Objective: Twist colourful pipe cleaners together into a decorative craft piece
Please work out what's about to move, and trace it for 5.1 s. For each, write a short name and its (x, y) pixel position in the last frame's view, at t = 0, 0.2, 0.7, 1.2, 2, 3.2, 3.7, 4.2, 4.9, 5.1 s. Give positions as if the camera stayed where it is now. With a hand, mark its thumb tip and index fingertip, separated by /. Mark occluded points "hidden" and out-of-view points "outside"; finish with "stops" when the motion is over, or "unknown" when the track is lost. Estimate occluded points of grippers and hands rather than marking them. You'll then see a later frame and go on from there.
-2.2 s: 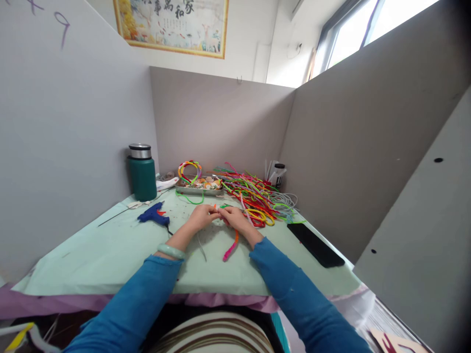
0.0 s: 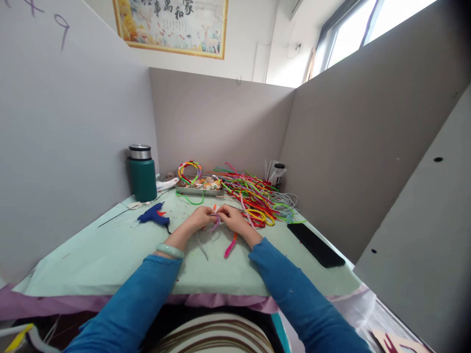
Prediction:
left hand: (220, 219)/(216, 219) (220, 218)/(216, 220) (223, 215)/(217, 220) (221, 215)/(216, 221) (223, 214)/(218, 220) (222, 214)/(223, 212) (221, 214)/(220, 218) stops
right hand: (220, 215)/(217, 216) (220, 215)/(218, 216) (221, 213)/(219, 217) (218, 216)/(219, 217) (221, 208)/(223, 216) (220, 205)/(222, 216) (219, 208)/(222, 219) (219, 210)/(222, 219) stops

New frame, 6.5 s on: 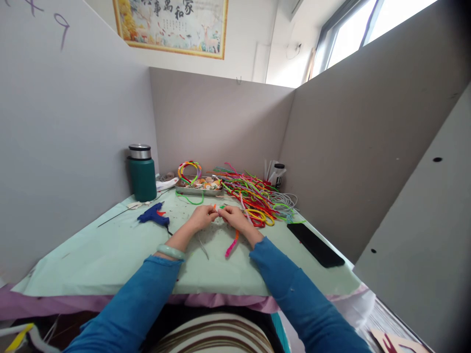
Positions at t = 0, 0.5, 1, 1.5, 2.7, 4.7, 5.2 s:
headband wrapped with pink, orange and purple pipe cleaners: (237, 235) (236, 236) (237, 236) (236, 237) (237, 236) (231, 228) (233, 236)
right hand: (219, 211)/(223, 219) (219, 212)/(221, 216) (217, 214)/(218, 215) (218, 214)/(217, 215) (220, 213)/(218, 214) (211, 147)/(213, 153) (214, 208)/(214, 209)

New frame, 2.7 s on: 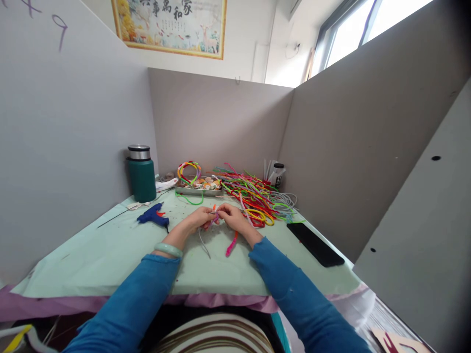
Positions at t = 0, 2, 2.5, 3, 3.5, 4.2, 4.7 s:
headband wrapped with pink, orange and purple pipe cleaners: (236, 235) (231, 227) (232, 236) stops
left hand: (221, 216)/(218, 221) (218, 210)/(216, 214) (217, 212)/(211, 222) (221, 216)/(213, 223) (221, 218)/(214, 224) (217, 215)/(216, 218) (217, 211)/(213, 213)
right hand: (220, 213)/(218, 214) (210, 147)/(212, 153) (213, 208)/(214, 209) (216, 211)/(217, 213) (216, 213)/(219, 214) (217, 210)/(217, 211) (215, 211)/(213, 209)

